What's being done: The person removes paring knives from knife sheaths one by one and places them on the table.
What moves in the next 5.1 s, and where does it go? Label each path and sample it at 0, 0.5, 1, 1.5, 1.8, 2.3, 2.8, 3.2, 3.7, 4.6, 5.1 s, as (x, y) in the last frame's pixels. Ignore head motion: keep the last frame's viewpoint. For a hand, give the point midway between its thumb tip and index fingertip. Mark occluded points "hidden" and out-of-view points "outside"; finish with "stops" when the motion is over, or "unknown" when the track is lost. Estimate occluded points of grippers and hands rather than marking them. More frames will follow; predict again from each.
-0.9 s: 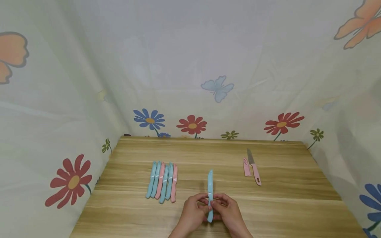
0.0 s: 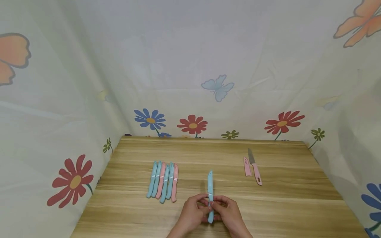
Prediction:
light blue paring knife: (211, 198) (210, 199) (210, 200) (209, 200) (209, 200) (209, 200) (209, 201) (208, 203) (208, 205) (206, 213) (207, 215)
left hand: (214, 200) (209, 187) (210, 180) (210, 180) (210, 179) (210, 179) (210, 179) (210, 180) (210, 179) (208, 177) (207, 176)
right hand: (213, 198) (212, 198) (212, 199) (212, 199) (211, 199) (211, 200) (210, 201) (210, 203) (209, 206) (208, 216) (208, 217)

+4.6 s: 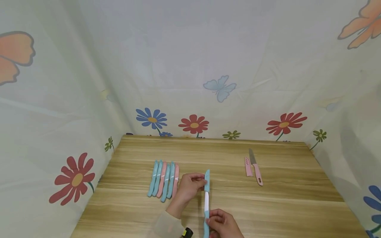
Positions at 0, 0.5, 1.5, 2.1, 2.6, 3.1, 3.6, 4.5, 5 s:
light blue paring knife: (207, 213) (207, 215) (212, 208) (211, 204) (212, 201) (212, 197) (213, 192) (213, 188) (214, 186)
light blue knife sheath: (207, 180) (205, 180) (205, 183) (205, 187) (206, 190) (206, 192) (207, 192) (208, 192) (210, 190)
left hand: (209, 177) (207, 176) (207, 179) (207, 183) (208, 186) (208, 187) (209, 188) (210, 188) (212, 185)
right hand: (208, 215) (209, 217) (213, 209) (214, 203) (214, 200) (214, 196) (214, 191) (215, 187) (216, 184)

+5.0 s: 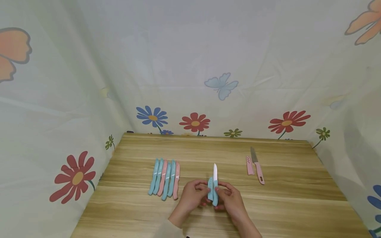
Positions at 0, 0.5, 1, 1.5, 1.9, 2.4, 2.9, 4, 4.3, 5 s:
light blue paring knife: (215, 184) (217, 182) (220, 179) (222, 176) (225, 173) (227, 171) (228, 169) (231, 164) stops
light blue knife sheath: (211, 188) (212, 186) (214, 182) (217, 179) (217, 177) (219, 175) (221, 172) (227, 167) stops
left hand: (213, 184) (214, 184) (216, 180) (218, 178) (218, 176) (220, 173) (222, 170) (227, 167) (228, 167) (230, 167)
right hand: (217, 183) (219, 183) (221, 180) (224, 178) (226, 176) (229, 173) (231, 169) (234, 164) (235, 164) (238, 163)

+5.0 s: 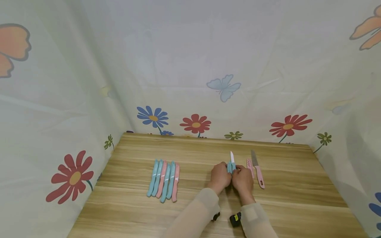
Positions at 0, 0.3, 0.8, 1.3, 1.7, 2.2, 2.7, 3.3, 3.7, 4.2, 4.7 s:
left hand: (230, 169) (231, 169) (232, 169) (230, 169) (226, 173) (212, 174) (200, 179) (188, 184) stops
right hand: (238, 166) (239, 166) (239, 166) (240, 167) (234, 171) (215, 176) (202, 180) (196, 183) (191, 186) (187, 187) (190, 187)

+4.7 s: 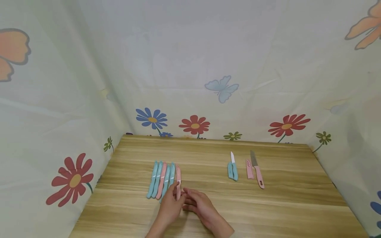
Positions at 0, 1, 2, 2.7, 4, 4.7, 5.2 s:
pink paring knife with sheath: (179, 184) (186, 192) (197, 195) (204, 196) (209, 200) stops
left hand: (185, 186) (187, 192) (200, 200) (207, 201) (212, 206) stops
right hand: (189, 188) (193, 193) (199, 197) (206, 199) (212, 203) stops

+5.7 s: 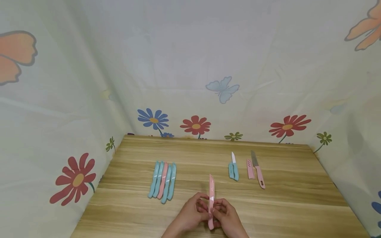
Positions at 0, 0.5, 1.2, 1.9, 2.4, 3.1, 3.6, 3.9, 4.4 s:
left hand: (213, 204) (208, 188) (211, 182) stops

